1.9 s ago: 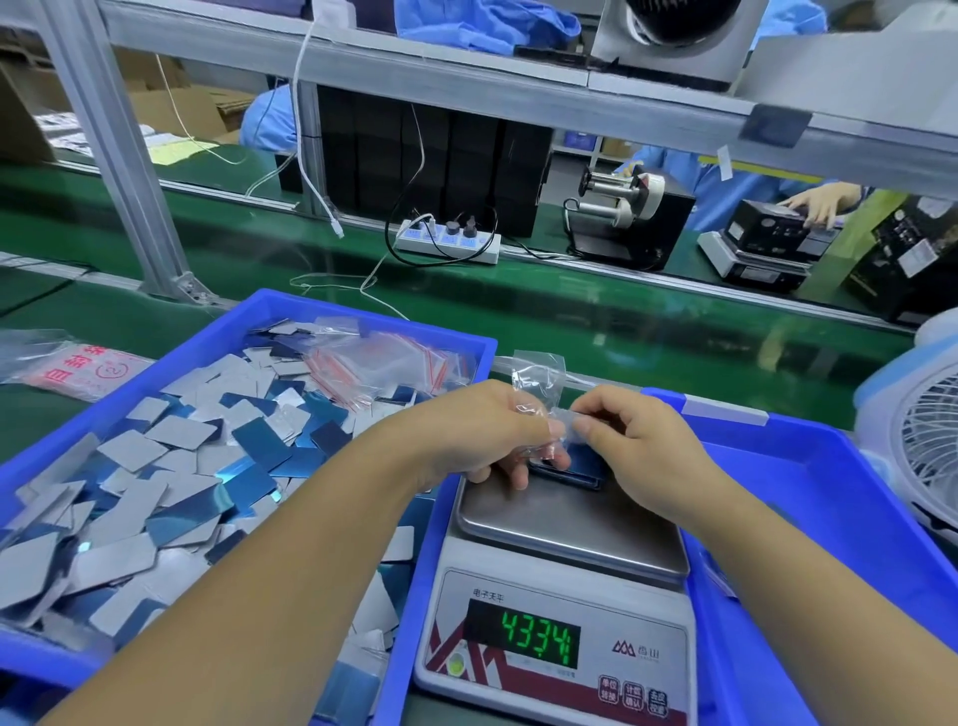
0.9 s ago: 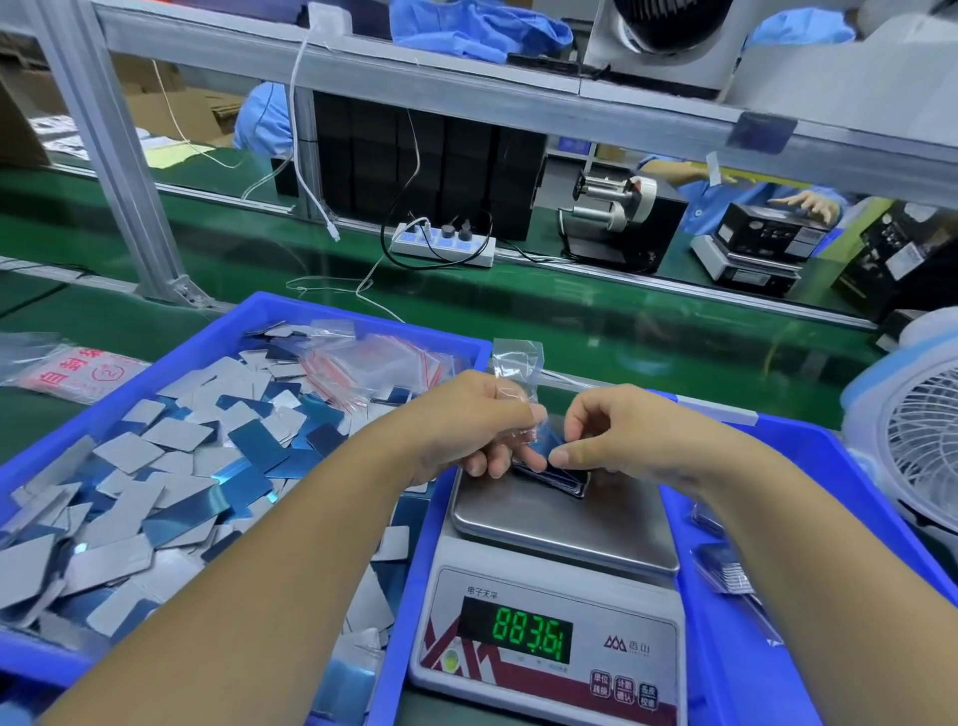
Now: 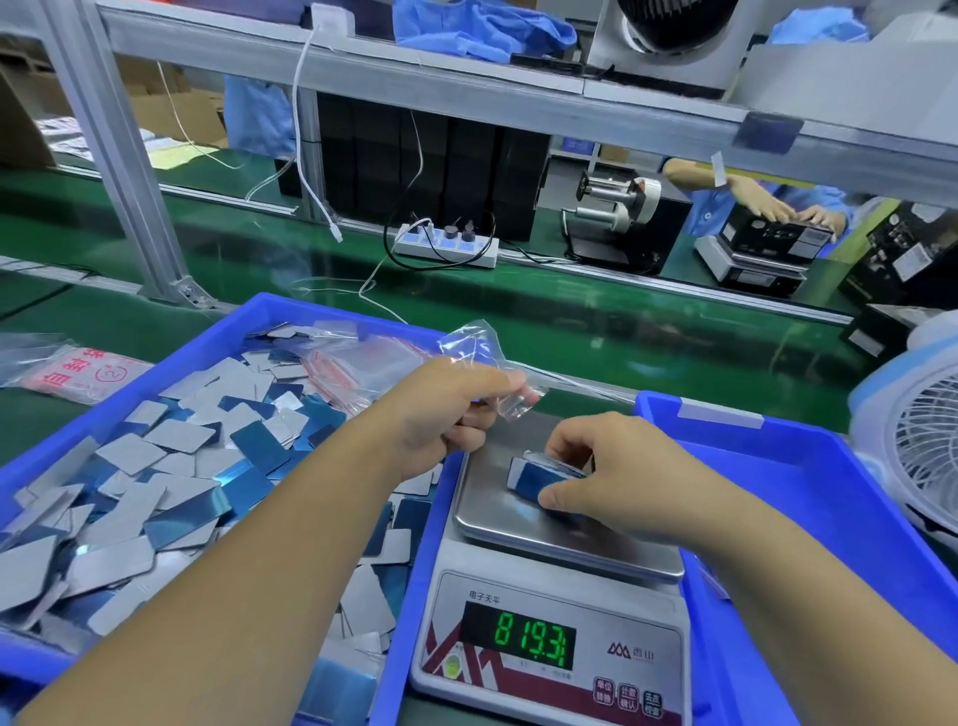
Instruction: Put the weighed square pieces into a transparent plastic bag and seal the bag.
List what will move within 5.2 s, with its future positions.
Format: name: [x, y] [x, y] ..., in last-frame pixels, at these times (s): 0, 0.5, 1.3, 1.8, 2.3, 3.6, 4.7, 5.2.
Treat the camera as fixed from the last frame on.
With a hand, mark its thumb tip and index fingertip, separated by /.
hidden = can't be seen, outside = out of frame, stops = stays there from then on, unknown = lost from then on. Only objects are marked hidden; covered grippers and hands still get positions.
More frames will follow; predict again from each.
small transparent zip bag: [485, 362] [500, 363] [506, 360] [518, 356] [519, 367] [527, 353] [569, 438] [571, 451]
stack of blue and white square pieces: [542, 481] [593, 411] [586, 411] [576, 424] [578, 427] [555, 389] [570, 453] [571, 460]
left hand: [518, 383]/[528, 400] [534, 361]/[547, 394] [560, 366]/[573, 399] [570, 383]/[575, 413] [578, 419]/[566, 422] [561, 364]/[571, 370] [585, 434]/[595, 389] [575, 416]/[571, 410]
right hand: [539, 490]/[555, 473] [581, 421]/[579, 407] [569, 421]/[579, 411] [553, 437]/[561, 420] [554, 448]/[584, 403] [564, 423]/[591, 419] [582, 424]/[593, 398] [583, 432]/[602, 420]

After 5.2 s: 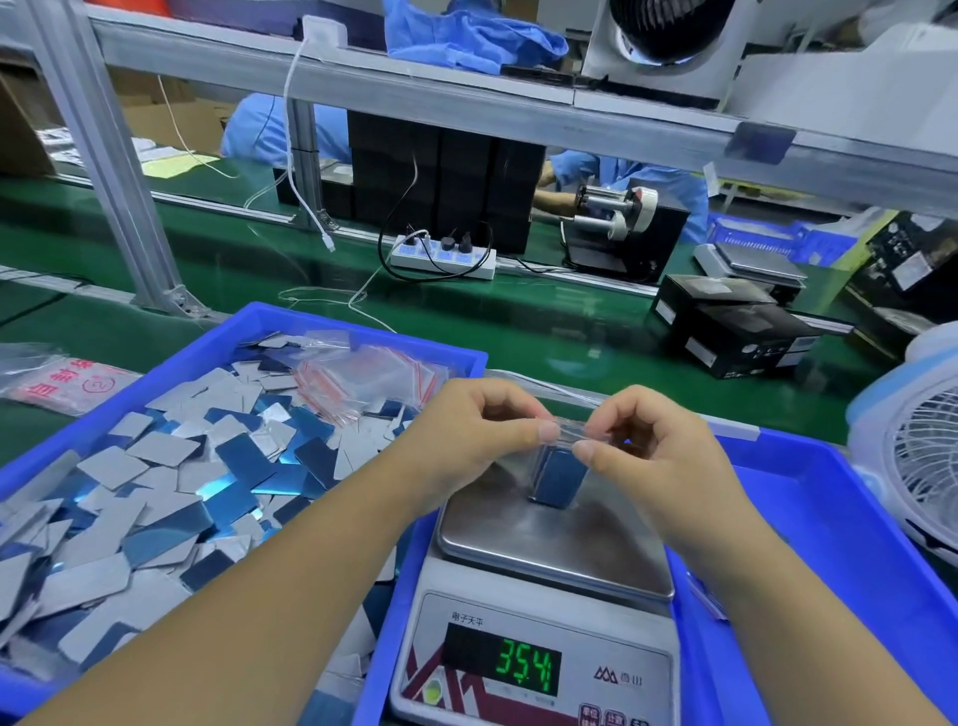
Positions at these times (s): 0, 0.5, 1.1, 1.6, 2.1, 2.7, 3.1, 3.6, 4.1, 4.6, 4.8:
small transparent zip bag: [558, 467] [558, 469] [553, 465] [551, 474] [553, 479] [561, 480] [561, 478] [561, 478] [555, 475] [626, 479] [743, 475]
stack of blue and white square pieces: [558, 476] [558, 476] [551, 473] [551, 481] [553, 485] [562, 491] [561, 481] [561, 481] [558, 480] [626, 480] [749, 479]
left hand: [561, 432]/[558, 425] [557, 440]/[554, 433] [546, 431]/[545, 427] [554, 441]/[552, 439] [559, 444]/[555, 443] [552, 428]/[543, 434] [476, 376]/[465, 402] [472, 365]/[465, 406] [489, 381]/[481, 421] [659, 420]/[645, 451] [687, 461]/[675, 489]
right hand: [570, 448]/[589, 436] [576, 442]/[598, 422] [580, 436]/[611, 423] [566, 446]/[587, 427] [563, 447]/[596, 428] [573, 440]/[617, 425] [607, 425]/[610, 425] [606, 433]/[603, 439] [519, 463]/[563, 461] [614, 486]/[615, 444] [744, 491]/[747, 473]

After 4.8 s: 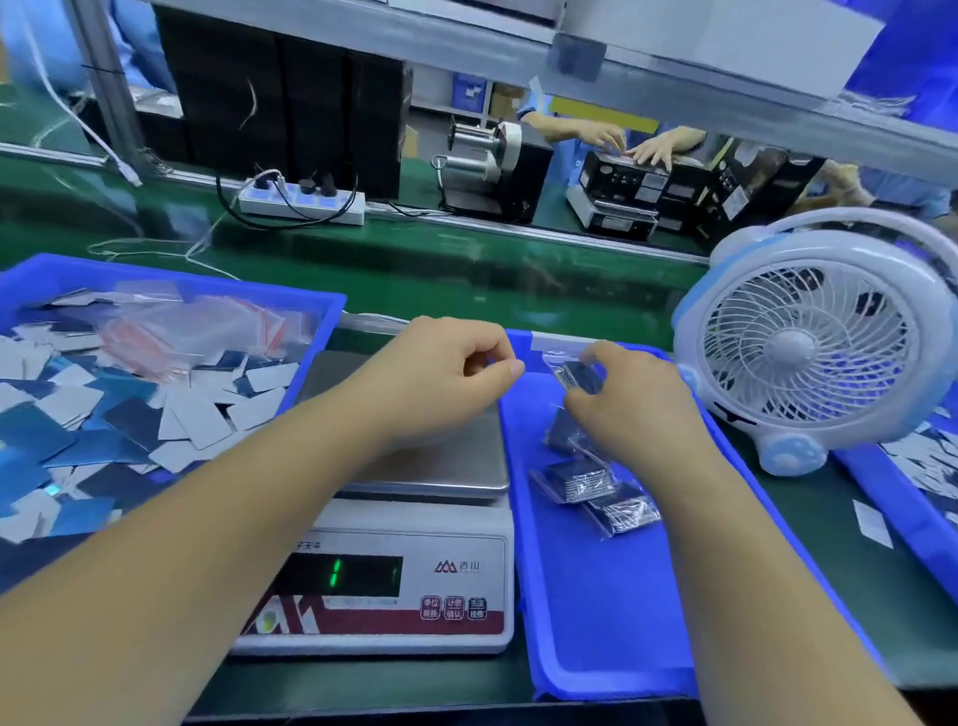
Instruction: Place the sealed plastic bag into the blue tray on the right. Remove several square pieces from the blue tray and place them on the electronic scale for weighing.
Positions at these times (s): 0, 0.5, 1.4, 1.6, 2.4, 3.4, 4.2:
small transparent zip bag: [573, 374] [562, 428] [539, 418] [539, 418] [539, 418] [539, 418] hidden
stack of blue and white square pieces: [578, 377] [562, 430] [542, 421] [542, 421] [542, 421] [542, 421] hidden
handful of blue and white square pieces: hidden hidden hidden hidden hidden [210, 379] [196, 315]
left hand: [511, 362]/[500, 389] [478, 355]/[474, 379] [264, 441]/[249, 387] [286, 424]/[275, 369] [251, 418]/[277, 367] [255, 381]/[265, 355] [224, 309]/[221, 315]
right hand: [576, 389]/[581, 374] [572, 392]/[567, 408] [352, 372]/[345, 391] [355, 367]/[347, 384] [356, 364]/[347, 385] [357, 360]/[347, 384] [369, 319]/[361, 344]

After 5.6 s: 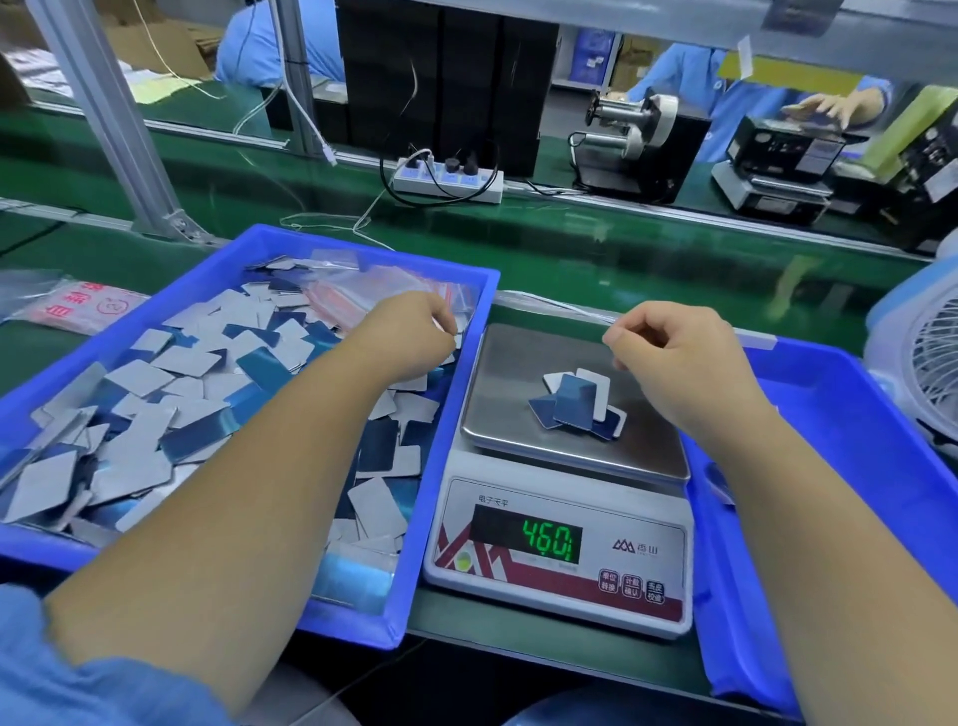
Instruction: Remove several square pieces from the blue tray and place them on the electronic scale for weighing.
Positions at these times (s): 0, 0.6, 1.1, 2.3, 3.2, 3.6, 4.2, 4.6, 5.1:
small bunch of blue and white square pieces: hidden [392, 449] [390, 432] [581, 360] [592, 398] [592, 398] hidden hidden hidden
left hand: [437, 336]/[457, 336] [402, 467]/[431, 409] [407, 443]/[392, 397] [577, 355]/[593, 321] [511, 311]/[530, 313] [531, 329]/[546, 329] [606, 408]/[595, 375] [576, 383]/[586, 350] [417, 330]/[409, 343]
right hand: [617, 333]/[609, 353] [611, 337]/[602, 357] [608, 337]/[601, 357] [642, 315]/[633, 335] [631, 331]/[623, 352] [613, 342]/[613, 359] [599, 352]/[601, 366] [609, 334]/[616, 368] [608, 348]/[607, 367]

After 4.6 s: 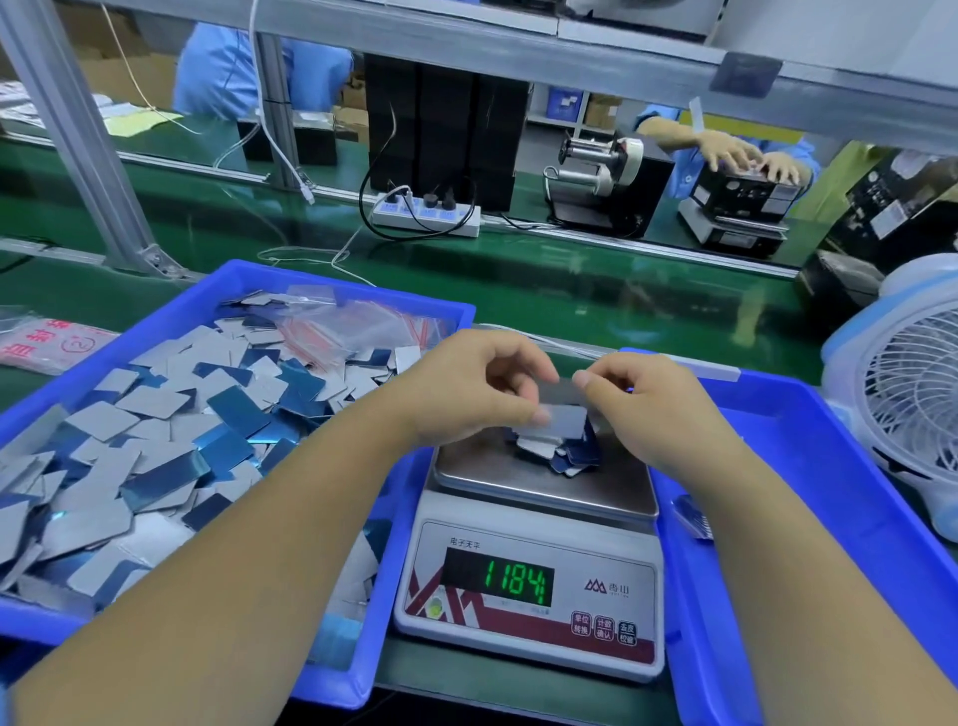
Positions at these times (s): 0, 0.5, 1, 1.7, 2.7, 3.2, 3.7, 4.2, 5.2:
handful of blue and white square pieces: [558, 443] [558, 443] [556, 442] [573, 434] [571, 381] [563, 359] [549, 383] [556, 383] [542, 383]
left hand: [546, 422]/[555, 390] [392, 368]/[383, 381] [556, 420]/[528, 410] [558, 469]/[548, 402] [553, 409]/[588, 341] [543, 392]/[572, 313] [518, 385]/[531, 359] [522, 384]/[519, 382] [530, 401]/[533, 392]
right hand: [578, 373]/[586, 406] [578, 386]/[577, 405] [584, 430]/[585, 397] [566, 451]/[575, 414] [552, 413]/[557, 346] [545, 398]/[552, 334] [555, 393]/[560, 385] [564, 389]/[568, 385] [548, 393]/[544, 356]

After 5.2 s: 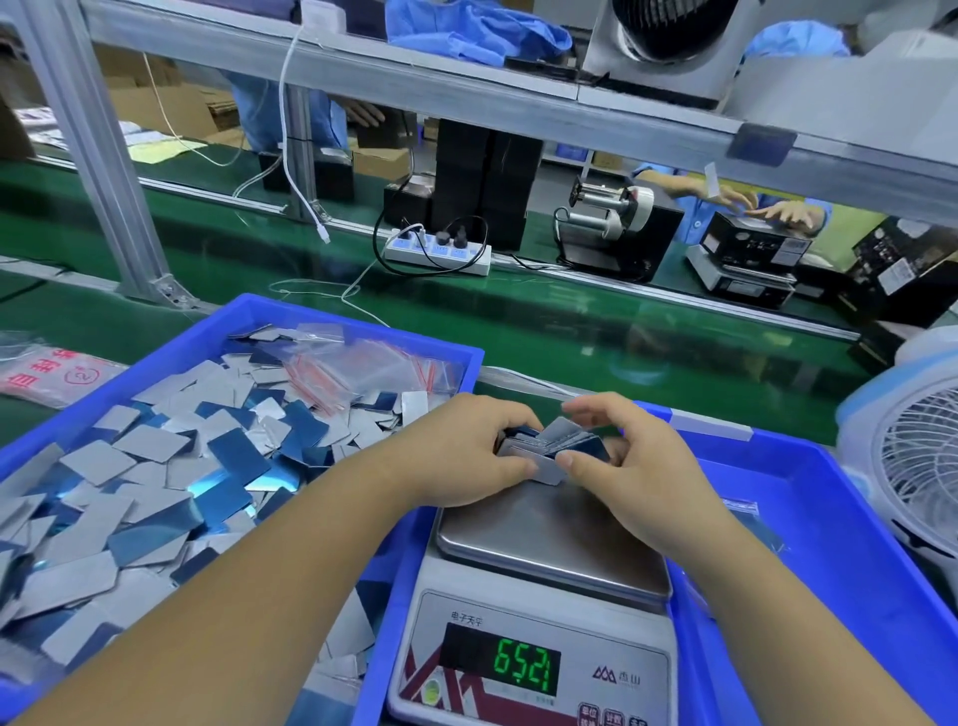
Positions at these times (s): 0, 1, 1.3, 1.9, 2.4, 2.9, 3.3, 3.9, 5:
handful of blue and white square pieces: [554, 449] [562, 445] [554, 449] [563, 442] [564, 453] [562, 456] [570, 454] [555, 456] [583, 451]
left hand: [540, 462]/[543, 453] [534, 446]/[525, 453] [538, 470]/[524, 450] [556, 448]/[558, 396] [546, 456]/[566, 414] [536, 463]/[564, 391] [545, 428]/[551, 441] [531, 408]/[538, 414] [580, 474]/[610, 400]
right hand: [558, 454]/[556, 418] [625, 453]/[635, 445] [571, 465]/[587, 460] [565, 456]/[551, 439] [572, 457]/[568, 393] [554, 471]/[534, 438] [563, 470]/[549, 445] [549, 474]/[543, 408] [574, 480]/[558, 476]

